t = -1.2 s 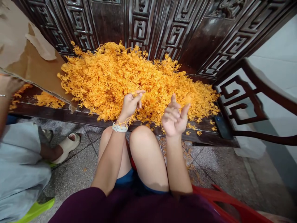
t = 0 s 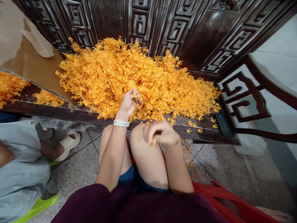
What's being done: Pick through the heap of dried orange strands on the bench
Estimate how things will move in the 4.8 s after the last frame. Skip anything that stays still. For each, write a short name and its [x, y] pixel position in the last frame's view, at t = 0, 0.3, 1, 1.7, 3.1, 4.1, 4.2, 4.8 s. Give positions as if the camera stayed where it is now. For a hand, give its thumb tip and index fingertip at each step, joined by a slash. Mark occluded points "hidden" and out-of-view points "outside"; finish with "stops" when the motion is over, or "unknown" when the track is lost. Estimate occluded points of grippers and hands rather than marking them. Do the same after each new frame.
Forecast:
branched orange strand: [137, 99] [143, 98] [147, 106] [153, 105] [157, 114] [149, 104] [150, 104] [127, 97]
left hand: [140, 90]/[138, 94] [147, 93]/[147, 94] [151, 93]/[147, 98] [160, 109]/[153, 111] [162, 118]/[157, 122] [153, 92]/[151, 96] [153, 92]/[151, 95] [125, 88]/[126, 86]
right hand: [150, 141]/[149, 142] [183, 102]/[174, 102] [147, 112]/[148, 115] [162, 104]/[160, 105] [160, 108]/[160, 111] [147, 107]/[149, 109] [149, 107]/[151, 110] [196, 107]/[179, 102]

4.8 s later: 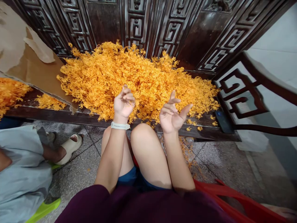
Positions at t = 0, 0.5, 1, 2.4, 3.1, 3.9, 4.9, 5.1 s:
branched orange strand: [126, 98] [139, 110] [146, 116] [140, 112] [133, 94] [149, 102] [136, 95] [140, 98]
small orange floret: hidden hidden hidden hidden hidden hidden [131, 169] [177, 101]
left hand: [124, 90]/[125, 88] [135, 94]/[139, 106] [154, 100]/[149, 107] [146, 92]/[144, 101] [134, 86]/[136, 93] [152, 101]/[150, 98] [140, 87]/[138, 91] [147, 93]/[144, 92]
right hand: [192, 104]/[176, 100] [144, 108]/[142, 110] [147, 109]/[151, 109] [143, 117]/[146, 119] [160, 122]/[157, 123] [157, 104]/[156, 102] [134, 168]/[132, 170] [175, 104]/[165, 110]

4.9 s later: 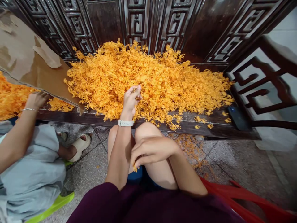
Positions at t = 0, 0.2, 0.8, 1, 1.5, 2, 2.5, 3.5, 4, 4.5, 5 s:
branched orange strand: [138, 94] [142, 97] [155, 107] [158, 106] [149, 101] [155, 107] [155, 106] [138, 90] [140, 98] [148, 114] [158, 120]
small orange floret: [135, 168] [181, 98] hidden hidden hidden hidden hidden hidden hidden hidden hidden
left hand: [142, 86]/[140, 90] [150, 91]/[147, 91] [154, 103]/[158, 104] [154, 103]/[160, 103] [154, 98]/[155, 95] [156, 106]/[159, 105] [156, 101]/[164, 96] [141, 88]/[140, 87] [143, 89]/[144, 94] [156, 109]/[152, 115] [162, 116]/[159, 120]
right hand: [138, 167]/[136, 170] [178, 101]/[168, 108] [155, 104]/[157, 108] [158, 105]/[161, 110] [157, 108]/[158, 106] [157, 103]/[157, 104] [154, 109]/[156, 115] [149, 129]/[155, 128] [177, 100]/[173, 97] [155, 107]/[156, 108] [165, 106]/[164, 111]

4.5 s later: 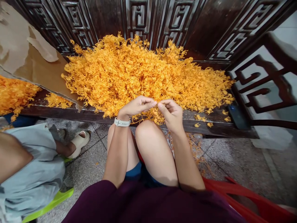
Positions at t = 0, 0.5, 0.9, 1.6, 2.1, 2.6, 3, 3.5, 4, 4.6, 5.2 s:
branched orange strand: [149, 111] [160, 118] [164, 116] [163, 117] [156, 122] [149, 99] [156, 101] [163, 105] [163, 103] [161, 110] [154, 111]
left hand: [159, 106]/[154, 112] [165, 114]/[161, 118] [166, 106]/[160, 114] [166, 120]/[160, 118] [159, 118]/[157, 119] [152, 90]/[150, 90] [160, 93]/[156, 96] [169, 103]/[166, 106] [171, 102]/[167, 101] [166, 106]/[161, 113] [161, 103]/[155, 111]
right hand: [158, 104]/[158, 105] [168, 103]/[167, 109] [174, 101]/[172, 105] [165, 106]/[166, 106] [174, 114]/[172, 111] [198, 92]/[177, 92] [177, 96]/[173, 95] [168, 98]/[167, 99] [172, 96]/[170, 99] [171, 100]/[169, 105] [173, 102]/[173, 106]

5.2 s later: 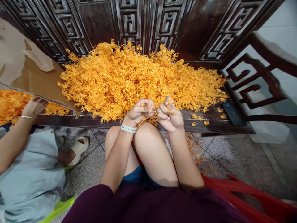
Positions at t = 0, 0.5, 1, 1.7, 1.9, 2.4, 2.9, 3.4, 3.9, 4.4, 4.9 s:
branched orange strand: [148, 113] [137, 101] [145, 101] [142, 109] [133, 101] [131, 105] [139, 114] [150, 109] [153, 113] [152, 120] [152, 120]
small orange floret: hidden hidden hidden [160, 109] [151, 126] hidden hidden hidden hidden hidden hidden
left hand: [153, 105]/[149, 112] [133, 83]/[144, 85] [143, 86]/[152, 85] [146, 91]/[148, 86] [132, 87]/[133, 81] [120, 88]/[123, 84] [136, 96]/[147, 101] [159, 108]/[154, 98] [161, 107]/[157, 113] [158, 110]/[152, 117] [153, 108]/[147, 115]
right hand: [165, 104]/[166, 107] [157, 104]/[155, 104] [157, 102]/[159, 99] [160, 109]/[160, 111] [152, 130]/[152, 128] [162, 100]/[162, 99] [143, 113]/[140, 106] [163, 100]/[161, 104] [163, 98]/[161, 105] [159, 103]/[158, 112] [165, 98]/[161, 112]

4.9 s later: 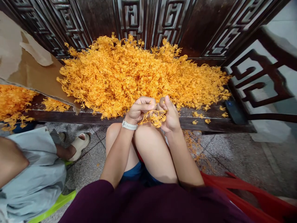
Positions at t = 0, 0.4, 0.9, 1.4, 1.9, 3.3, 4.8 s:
branched orange strand: [154, 117] [157, 112] [156, 118] [134, 114] [145, 100] [160, 103] [130, 95]
left hand: [155, 105]/[149, 112] [163, 108]/[159, 106] [160, 113]/[157, 113] [138, 97]/[137, 104] [146, 85]/[143, 91] [165, 97]/[161, 102] [136, 86]/[136, 90]
right hand: [167, 95]/[163, 110] [169, 94]/[164, 101] [167, 97]/[162, 106] [184, 94]/[180, 102] [182, 93]/[183, 94] [170, 95]/[171, 98] [145, 130]/[143, 132]

